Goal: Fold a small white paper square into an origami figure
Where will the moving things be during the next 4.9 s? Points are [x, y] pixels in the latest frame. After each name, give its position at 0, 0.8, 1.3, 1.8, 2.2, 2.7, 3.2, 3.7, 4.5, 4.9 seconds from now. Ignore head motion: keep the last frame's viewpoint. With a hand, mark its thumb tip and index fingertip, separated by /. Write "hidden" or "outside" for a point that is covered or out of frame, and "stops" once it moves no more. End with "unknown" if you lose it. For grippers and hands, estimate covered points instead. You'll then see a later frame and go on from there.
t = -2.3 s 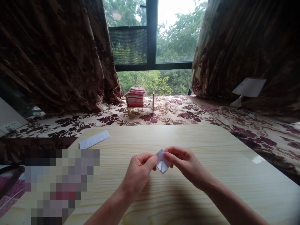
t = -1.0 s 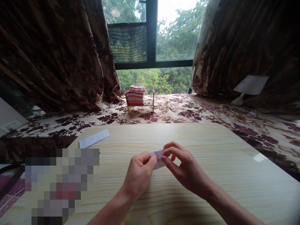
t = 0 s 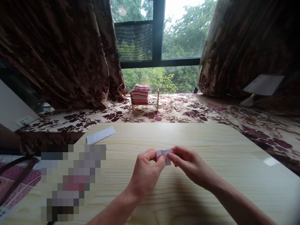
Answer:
left hand: [167, 155]/[168, 164] [167, 161]/[169, 165] [167, 161]/[166, 167] [168, 162]/[166, 167] [166, 161]/[166, 168] [167, 159]/[169, 163] [163, 153]/[163, 164] [164, 155]/[165, 166] [167, 151]/[171, 159] [169, 153]/[168, 165]
right hand: [167, 154]/[170, 161] [171, 160]/[165, 153] [172, 163]/[160, 158] [170, 158]/[165, 158] [171, 157]/[166, 158] [173, 157]/[166, 160] [174, 154]/[166, 154] [170, 152]/[171, 161] [171, 150]/[173, 159] [173, 148]/[176, 160]

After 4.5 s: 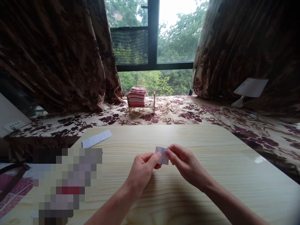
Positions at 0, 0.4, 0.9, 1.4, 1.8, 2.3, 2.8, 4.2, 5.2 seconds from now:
small white folded origami paper: [162, 156] [164, 155] [164, 163] [161, 158] [161, 160] [167, 155] [166, 155] [157, 155] [159, 160]
left hand: [162, 153]/[166, 161] [164, 155]/[163, 167] [167, 160]/[167, 167] [163, 156]/[166, 161] [164, 156]/[166, 161] [165, 158]/[164, 168] [164, 158]/[162, 170] [160, 151]/[161, 158] [160, 154]/[162, 163]
right hand: [166, 151]/[168, 160] [167, 150]/[170, 161] [164, 156]/[168, 165] [169, 148]/[172, 163] [166, 154]/[169, 164] [169, 149]/[172, 159] [163, 156]/[165, 164] [168, 150]/[168, 155] [166, 159]/[160, 158]

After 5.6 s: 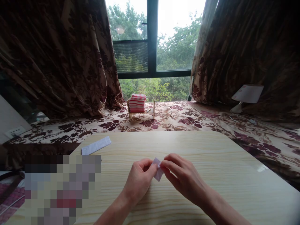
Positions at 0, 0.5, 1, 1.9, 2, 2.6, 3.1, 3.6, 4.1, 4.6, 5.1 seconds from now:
small white folded origami paper: [157, 169] [157, 172] [157, 172] [159, 171] [159, 171] [158, 169] [157, 167] [160, 168] [158, 169] [160, 168] [162, 174]
left hand: [160, 164]/[161, 172] [159, 164]/[159, 176] [160, 165]/[159, 177] [161, 168]/[160, 181] [161, 169]/[159, 181] [160, 167]/[160, 179] [160, 167]/[164, 174] [162, 168]/[167, 176] [160, 169]/[163, 178] [161, 164]/[164, 173] [166, 168]/[165, 178]
right hand: [164, 169]/[160, 170] [164, 170]/[163, 174] [164, 170]/[163, 174] [164, 169]/[165, 176] [164, 169]/[166, 176] [165, 167]/[164, 173] [166, 169]/[162, 169] [166, 167]/[166, 173] [164, 168]/[165, 175] [168, 156]/[167, 167] [165, 164]/[168, 173]

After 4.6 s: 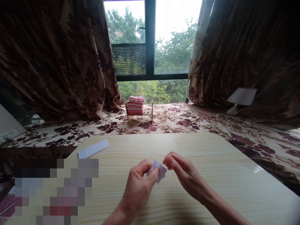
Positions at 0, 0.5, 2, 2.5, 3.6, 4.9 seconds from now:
small white folded origami paper: [158, 171] [160, 177] [157, 175] [156, 176] [154, 167] [156, 170]
left hand: [160, 167]/[162, 176] [164, 171]/[163, 181] [161, 174]/[166, 180] [158, 176]/[162, 182] [154, 168]/[156, 175] [159, 169]/[161, 171]
right hand: [166, 159]/[166, 170] [163, 167]/[166, 176] [163, 171]/[164, 177] [165, 174]/[162, 179] [163, 167]/[161, 169] [166, 163]/[165, 173]

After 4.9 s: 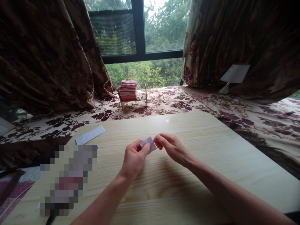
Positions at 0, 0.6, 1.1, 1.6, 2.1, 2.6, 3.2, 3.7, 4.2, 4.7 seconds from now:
right hand: [157, 138]/[156, 147] [154, 139]/[155, 146] [152, 143]/[155, 149] [154, 141]/[155, 148] [154, 147]/[150, 142] [155, 147]/[151, 144] [155, 146]/[152, 143] [155, 145]/[152, 145] [155, 145]/[152, 147] [155, 148]/[150, 149]

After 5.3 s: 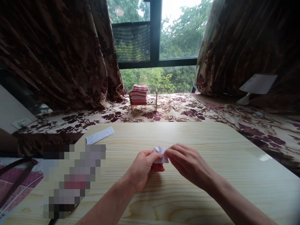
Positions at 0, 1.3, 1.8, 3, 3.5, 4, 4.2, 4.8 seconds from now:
left hand: [165, 156]/[167, 158] [159, 149]/[163, 155] [163, 151]/[168, 154] [169, 156]/[170, 163] [164, 151]/[166, 152] [164, 152]/[166, 153] [164, 152]/[166, 153] [162, 149]/[164, 152]
right hand: [169, 157]/[165, 160] [171, 147]/[169, 149] [167, 151]/[168, 158] [167, 153]/[167, 160] [169, 147]/[169, 156] [172, 143]/[169, 151] [168, 148]/[168, 157] [168, 157]/[163, 152]

